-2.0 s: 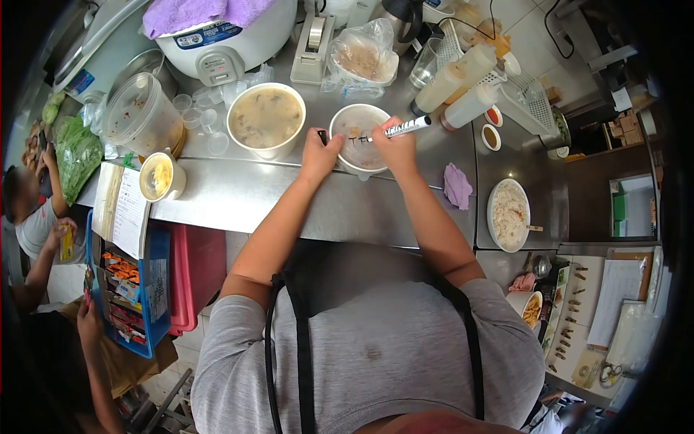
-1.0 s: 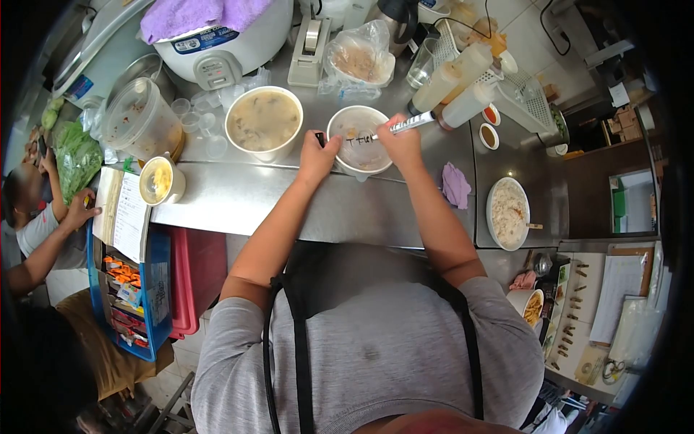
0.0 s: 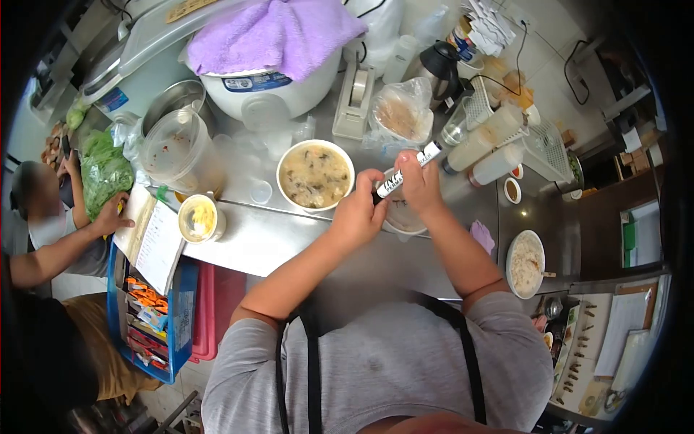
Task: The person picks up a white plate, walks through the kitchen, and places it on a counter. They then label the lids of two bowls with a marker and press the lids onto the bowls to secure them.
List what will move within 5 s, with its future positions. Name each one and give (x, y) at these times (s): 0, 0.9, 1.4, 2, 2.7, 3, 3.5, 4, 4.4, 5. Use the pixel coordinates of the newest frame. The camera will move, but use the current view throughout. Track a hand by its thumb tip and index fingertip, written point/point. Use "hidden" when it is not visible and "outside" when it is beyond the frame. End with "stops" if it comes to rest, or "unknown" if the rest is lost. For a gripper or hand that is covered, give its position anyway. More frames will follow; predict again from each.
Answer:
white paper order ticket: hidden hidden hidden hidden hidden hidden (644, 135) (612, 160) (571, 160) (530, 122)
left hand: (385, 201)/(374, 170) (281, 168)/(275, 157) (352, 155)/(333, 117) unknown
right hand: (401, 154)/(401, 173) (362, 56)/(382, 58) (473, 304)/(473, 302) (613, 288)/(613, 286) (557, 254)/(561, 255) (555, 252)/(561, 254) (557, 252)/(562, 254) (613, 184)/(602, 175) (585, 168)/(580, 151) (553, 129)/(536, 92)

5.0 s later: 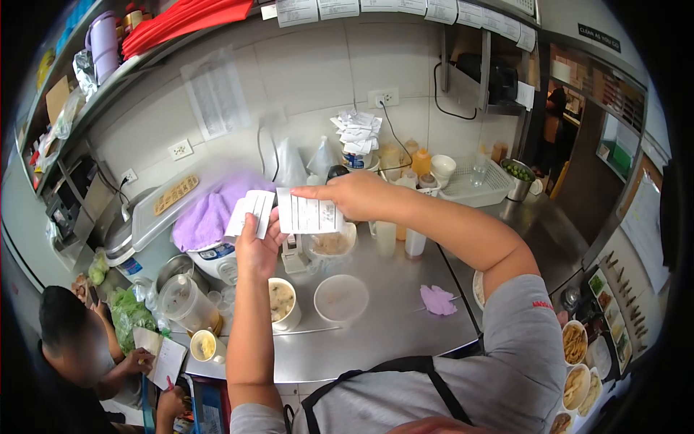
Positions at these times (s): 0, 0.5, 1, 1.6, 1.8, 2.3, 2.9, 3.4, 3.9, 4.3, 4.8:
white paper order ticket: (309, 210) (353, 84) (400, 41) (359, 24) hidden hidden hidden hidden hidden hidden hidden
white paper order ticket: (253, 214) (273, 99) (308, 11) (300, 13) (290, 18) (273, 210) outside hidden hidden hidden hidden
left hand: (248, 214)/(266, 203) (295, 112)/(287, 104) (336, 18)/(325, 3) (319, 18)/(307, 2) (310, 24)/(305, 19) (286, 233)/(288, 222) outside unknown
right hand: (341, 197)/(296, 195) (385, 89)/(360, 78) (422, 47)/(409, 38) (381, 19)/(373, 7) (362, 8)/outside (260, 172)/(270, 207) outside unknown

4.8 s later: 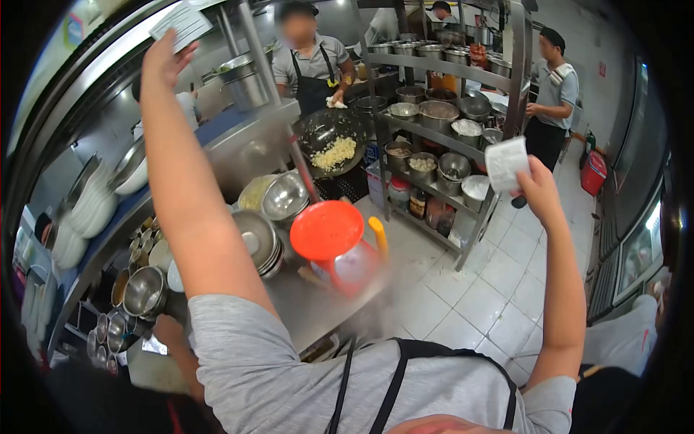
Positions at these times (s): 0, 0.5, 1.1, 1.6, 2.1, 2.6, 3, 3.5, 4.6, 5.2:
white paper order ticket: (506, 165) (571, 212) (564, 139) (541, 67) (508, 33) (476, 8) hidden hidden hidden hidden
left hand: (174, 28)/(179, 32) (147, 33)/(145, 41) (526, 43)/(509, 25) (506, 38)/(491, 30) (512, 52)/(506, 40) (517, 51)/(512, 42) (537, 91)/(537, 77) (551, 215)/(545, 221) (480, 421)/(476, 409) outside
right hand: (520, 175)/(515, 165) (576, 217)/(574, 213) (571, 145)/(566, 133) (546, 69)/(542, 60) (500, 13)/(500, 5) (484, 11)/(483, 6) (545, 47)/(543, 45) (560, 171)/(549, 152) (390, 426)/outside outside

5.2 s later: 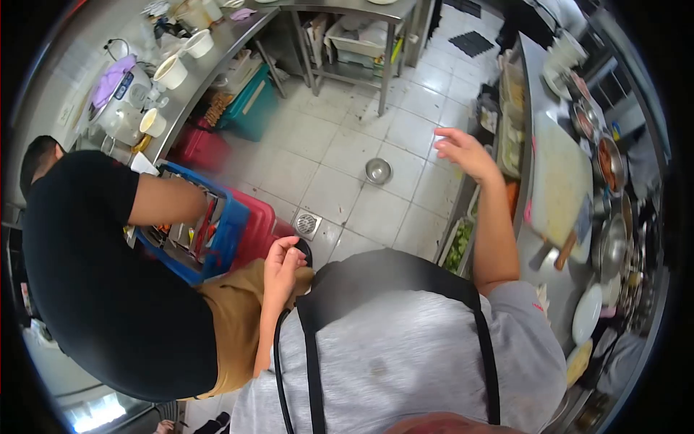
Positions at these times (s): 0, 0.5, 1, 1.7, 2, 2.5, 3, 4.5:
clear round plastic lid: hidden hidden hidden hidden (286, 9) (232, 10) (216, 24) (220, 13)
left hand: (293, 248)/(297, 240) (254, 132)/(255, 128) (253, 65)/(252, 65) (282, 27)/(280, 29) (284, 6)/(281, 7) (235, 15)/(235, 16) (221, 27)/(221, 27) (215, 17)/(215, 18)
right hand: (441, 145)/(436, 134) (356, 122)/(357, 120) (382, 78)/(385, 79) (357, 35)/(359, 35) (300, 9)/(300, 7) (238, 18)/(240, 13) (216, 18)/(219, 21) (226, 10)/(228, 12)

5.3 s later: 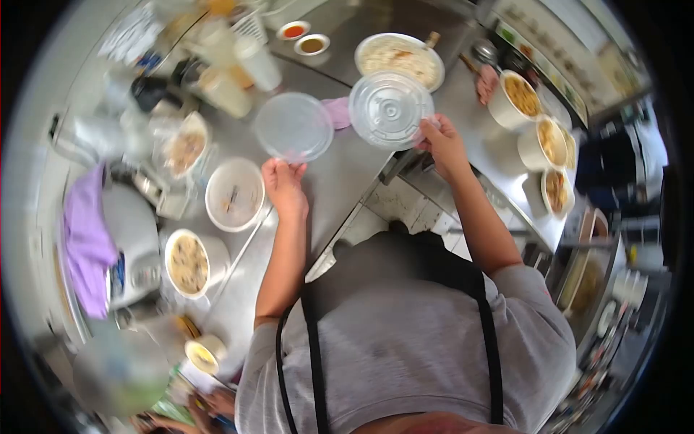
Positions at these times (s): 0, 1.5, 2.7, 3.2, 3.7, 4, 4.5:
clear round plastic lid: (391, 110) (376, 157) (199, 224) (174, 225) (188, 224) (189, 248) (189, 226)
left hand: (280, 160)/(280, 158) (341, 169)/(332, 170) (166, 263)/(154, 254) (163, 284)/(169, 271) (174, 281)/(178, 270) (182, 251)/(186, 248) (201, 214)/(205, 219)
right hand: (423, 121)/(419, 118) (414, 140)/(414, 138) (179, 196)/(181, 197) (180, 176)/(182, 181) (193, 178)/(195, 185) (190, 213)/(182, 194) (203, 180)/(209, 176)

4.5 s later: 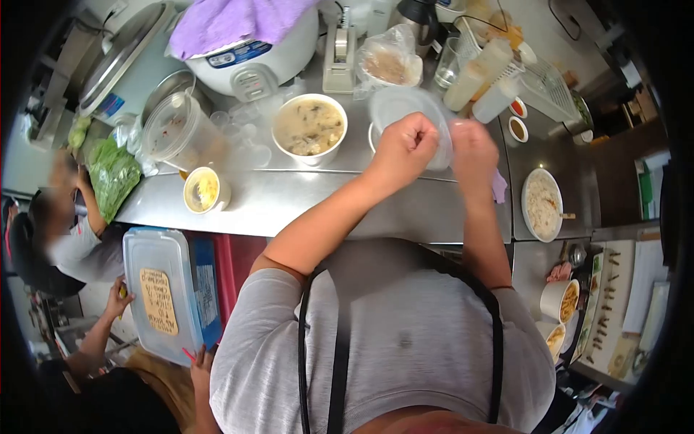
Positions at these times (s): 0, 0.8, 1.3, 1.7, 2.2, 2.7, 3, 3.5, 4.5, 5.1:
clear round plastic lid: (410, 125) (309, 125) (311, 125) stops
left hand: (432, 135)/(430, 141) (276, 147)/(275, 150) (279, 113)/(279, 106) (283, 102)/(287, 103) (293, 99)/(298, 96) (291, 96)/(293, 93) (293, 93)/(294, 91) (303, 86)/(301, 87) (305, 94)/(300, 93) (304, 93)/(299, 88)
right hand: (459, 125)/(457, 126) (329, 100)/(337, 89) (327, 102)/(335, 96) (317, 91)/(319, 92) (316, 96)/(321, 92) (318, 93)/(322, 88) (317, 92)/(320, 87) (318, 91)/(321, 84) (314, 94)/(316, 90) (315, 87)/(326, 93)

